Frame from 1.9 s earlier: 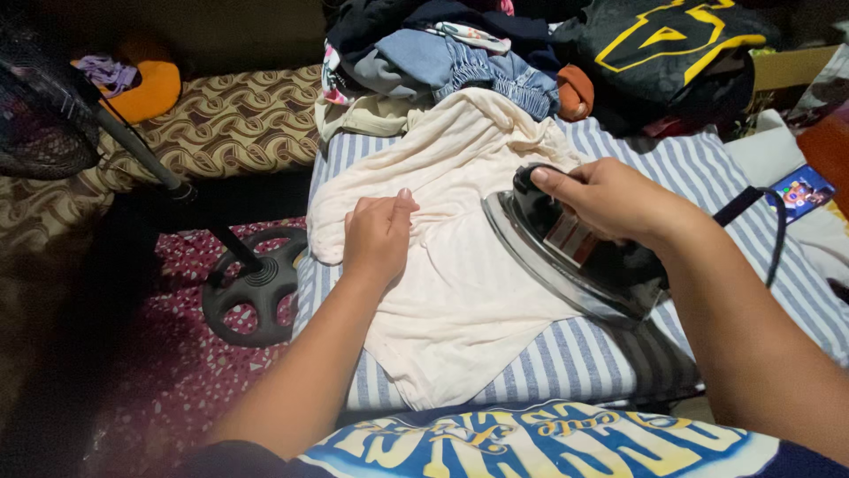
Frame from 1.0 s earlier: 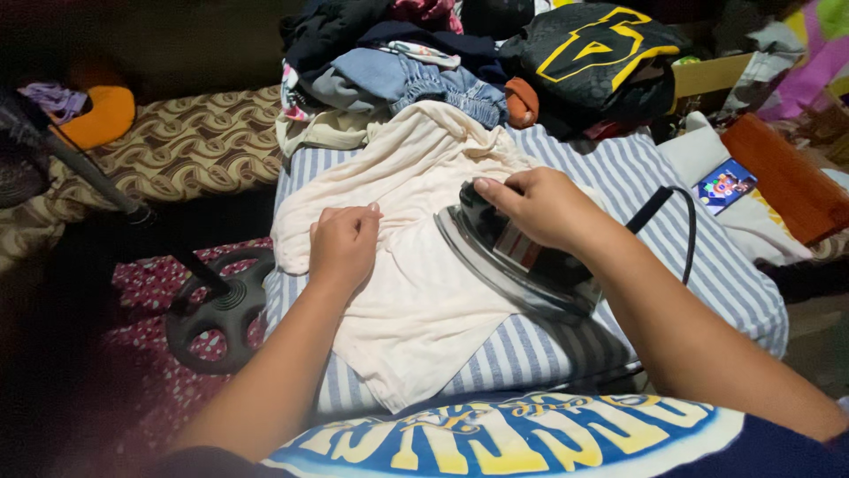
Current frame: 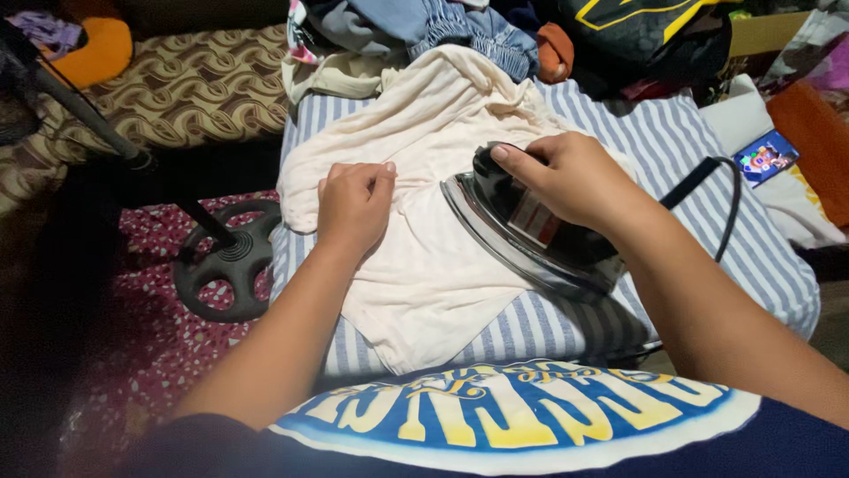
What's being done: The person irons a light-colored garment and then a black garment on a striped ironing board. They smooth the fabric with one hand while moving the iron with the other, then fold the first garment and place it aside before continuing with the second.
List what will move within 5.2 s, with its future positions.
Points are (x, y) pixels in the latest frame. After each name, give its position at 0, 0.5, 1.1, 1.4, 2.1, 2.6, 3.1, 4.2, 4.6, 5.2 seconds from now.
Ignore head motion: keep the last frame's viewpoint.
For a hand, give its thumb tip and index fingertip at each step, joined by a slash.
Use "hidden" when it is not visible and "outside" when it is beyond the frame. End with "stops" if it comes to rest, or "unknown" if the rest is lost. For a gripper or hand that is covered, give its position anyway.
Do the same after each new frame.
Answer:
black and chrome clothes iron: (533, 226) (495, 182) (537, 238) (497, 201) (527, 251) (475, 199) (524, 260) (430, 277) (565, 157) (420, 269)
left hand: (394, 168)/(389, 181) (395, 171)/(390, 184) (396, 178)/(391, 186) (397, 176)/(392, 182) (393, 174)/(390, 183) (382, 165)/(374, 162) (386, 164)/(379, 165) (326, 143)/(363, 160) (343, 153)/(366, 170) (330, 147)/(359, 166)
right hand: (497, 156)/(525, 184) (454, 113)/(496, 134) (500, 172)/(531, 187) (455, 130)/(498, 155) (496, 191)/(525, 209) (431, 134)/(467, 155) (480, 222)/(521, 222) (382, 269)/(423, 241) (524, 109)/(555, 99) (364, 266)/(403, 233)

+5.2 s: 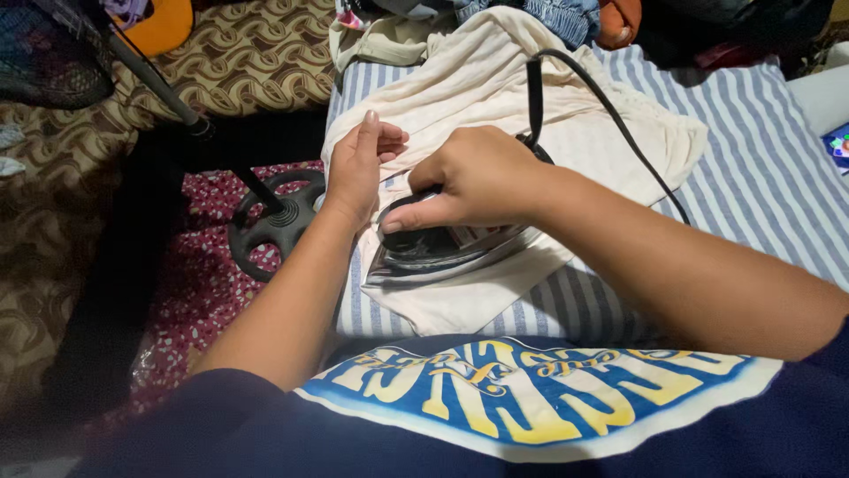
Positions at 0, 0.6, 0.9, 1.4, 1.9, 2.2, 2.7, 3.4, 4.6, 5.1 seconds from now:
black and chrome clothes iron: (454, 239) (608, 150) (509, 242) (620, 166) (547, 182) (512, 180) (504, 171) (470, 145) (482, 93) (682, 163)
cream-colored shorts: (478, 119) (478, 119) (478, 119) (478, 119) (478, 119) (478, 119) (478, 119) (478, 119) (450, 140) (473, 167)
left hand: (369, 114)/(397, 135) (378, 115)/(401, 137) (380, 116)/(403, 137) (379, 119)/(402, 139) (384, 121)/(407, 142) (382, 123)/(405, 145) (394, 124)/(407, 154) (399, 117)/(400, 148) (415, 236)/(400, 241) (437, 224)/(423, 235)
right hand: (397, 232)/(438, 202) (561, 97)/(597, 92) (467, 237)/(510, 222) (569, 127)/(604, 120) (491, 151)/(525, 144) (450, 145)/(497, 145) (449, 143)/(497, 140) (461, 131)/(494, 130) (458, 131)/(491, 168) (638, 148)/(660, 196)

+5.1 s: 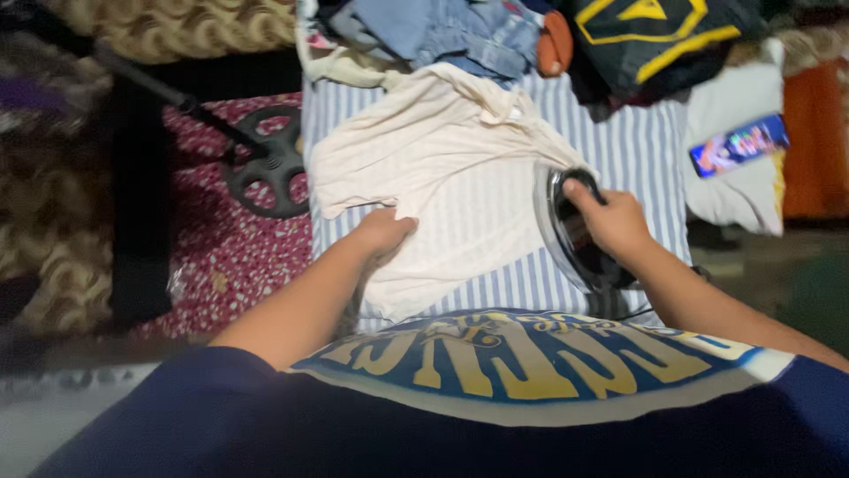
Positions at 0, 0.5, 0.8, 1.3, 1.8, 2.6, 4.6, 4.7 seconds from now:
black and chrome clothes iron: (584, 232) (519, 200) (580, 207) (557, 192) (553, 164) (348, 143) stops
cream-colored shorts: (444, 186) (420, 184) (438, 181) (434, 200) (351, 192) (374, 213) (472, 95) (454, 127)
left hand: (416, 222)/(404, 224) (400, 223)/(383, 219) (372, 166)/(357, 156) (395, 179)/(385, 174) (268, 117)/(287, 122) (371, 149)/(385, 159) (348, 22)/(356, 25) (356, 95)/(355, 90)
right hand: (567, 189)/(580, 216) (488, 170)/(508, 188) (577, 171)/(591, 202) (550, 179)/(563, 198) (552, 125)/(563, 160) (363, 203)/(361, 167) (602, 185)/(620, 182) (527, 233)/(532, 218)

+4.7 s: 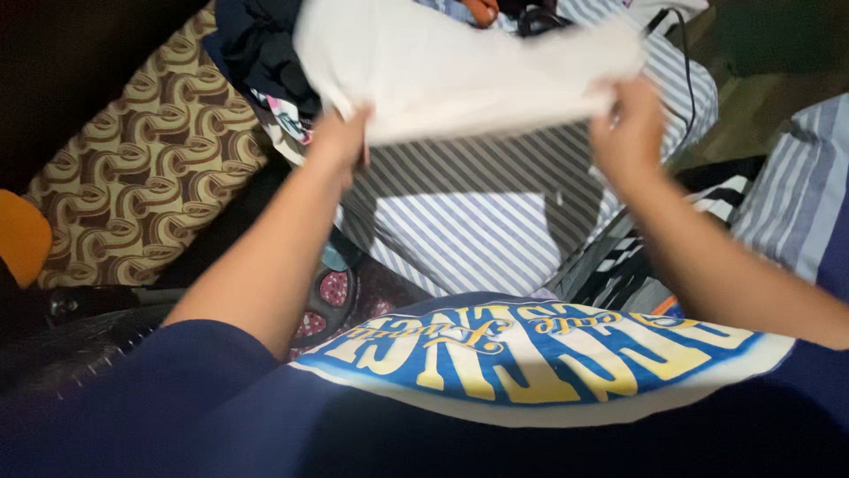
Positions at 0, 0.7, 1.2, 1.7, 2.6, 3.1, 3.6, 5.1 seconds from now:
black and chrome clothes iron: (541, 19) (541, 19) (541, 19) (541, 19) (541, 19) (541, 19) (541, 19) (559, 145)
cream-colored shorts: (464, 73) (470, 167) (467, 168) (502, 117) (463, 68) (461, 145) (458, 157) (451, 152)
left hand: (369, 101)/(360, 100) (381, 205)/(376, 209) (383, 174)/(377, 189) (384, 94)/(399, 96) (301, 64)/(305, 60) (379, 234)/(364, 189) (380, 214)/(344, 185) (370, 191)/(367, 200)
right hand: (604, 109)/(602, 91) (561, 198)/(590, 189) (578, 181)/(578, 189) (642, 59)/(622, 60) (611, 44)/(626, 26) (598, 163)/(596, 146) (580, 79)/(582, 65) (579, 100)/(585, 132)

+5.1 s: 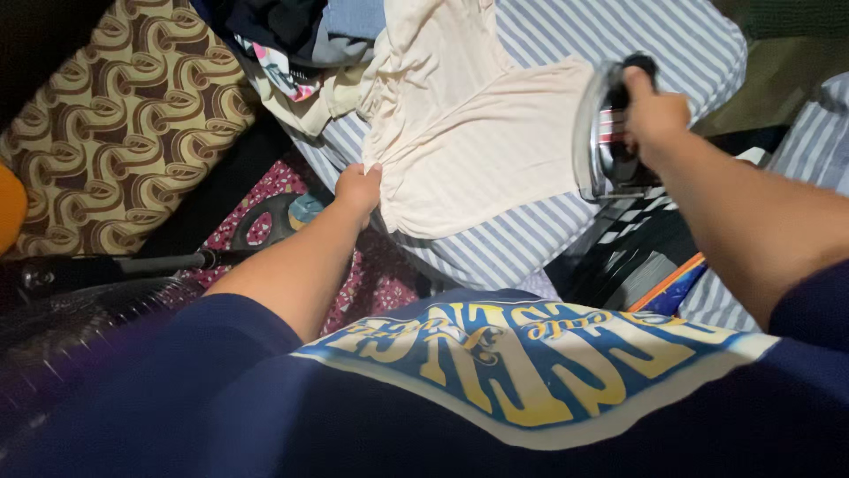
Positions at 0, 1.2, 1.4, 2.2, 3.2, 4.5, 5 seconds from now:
black and chrome clothes iron: (616, 130) (574, 111) (571, 109) (543, 143) (527, 140) (593, 136) (627, 134)
cream-colored shorts: (471, 126) (459, 123) (457, 118) (459, 129) (467, 121) (467, 117) (494, 105)
left hand: (383, 166)/(379, 176) (396, 201)/(383, 197) (393, 205)/(383, 200) (385, 215)/(381, 210) (398, 201)/(386, 196) (420, 188)/(393, 186) (477, 199)/(478, 113)
right hand: (622, 71)/(624, 109) (589, 60)/(589, 103) (586, 58)/(588, 100) (581, 83)/(570, 129) (534, 92)/(528, 145) (570, 97)/(562, 139) (574, 99)/(563, 146)

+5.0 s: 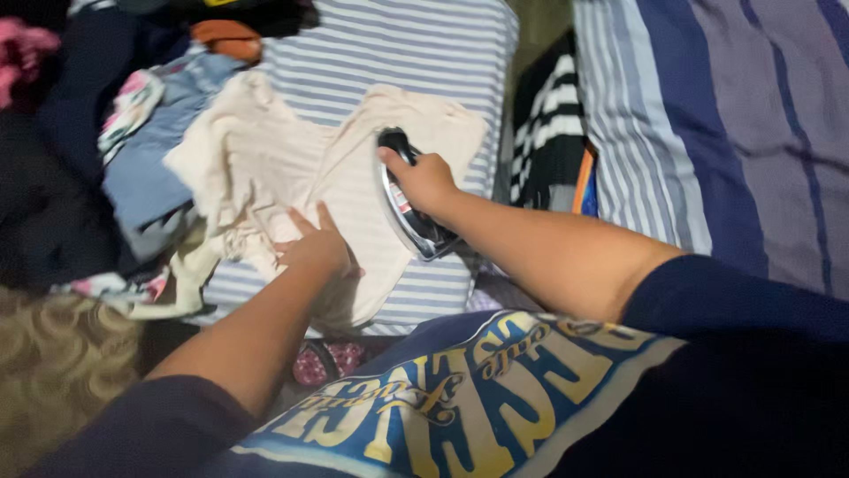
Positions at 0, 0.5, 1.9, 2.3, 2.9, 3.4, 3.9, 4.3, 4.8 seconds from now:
black and chrome clothes iron: (414, 197) (427, 186) (403, 140) (410, 202) (441, 163) (405, 164) (397, 153) (407, 178) (390, 164)
right hand: (379, 150)/(403, 187) (404, 131)/(417, 170) (392, 66)/(406, 113) (385, 156)/(403, 189) (421, 114)/(438, 148) (373, 123)/(398, 154) (371, 96)/(398, 134) (370, 151)/(409, 177) (368, 104)/(387, 145)

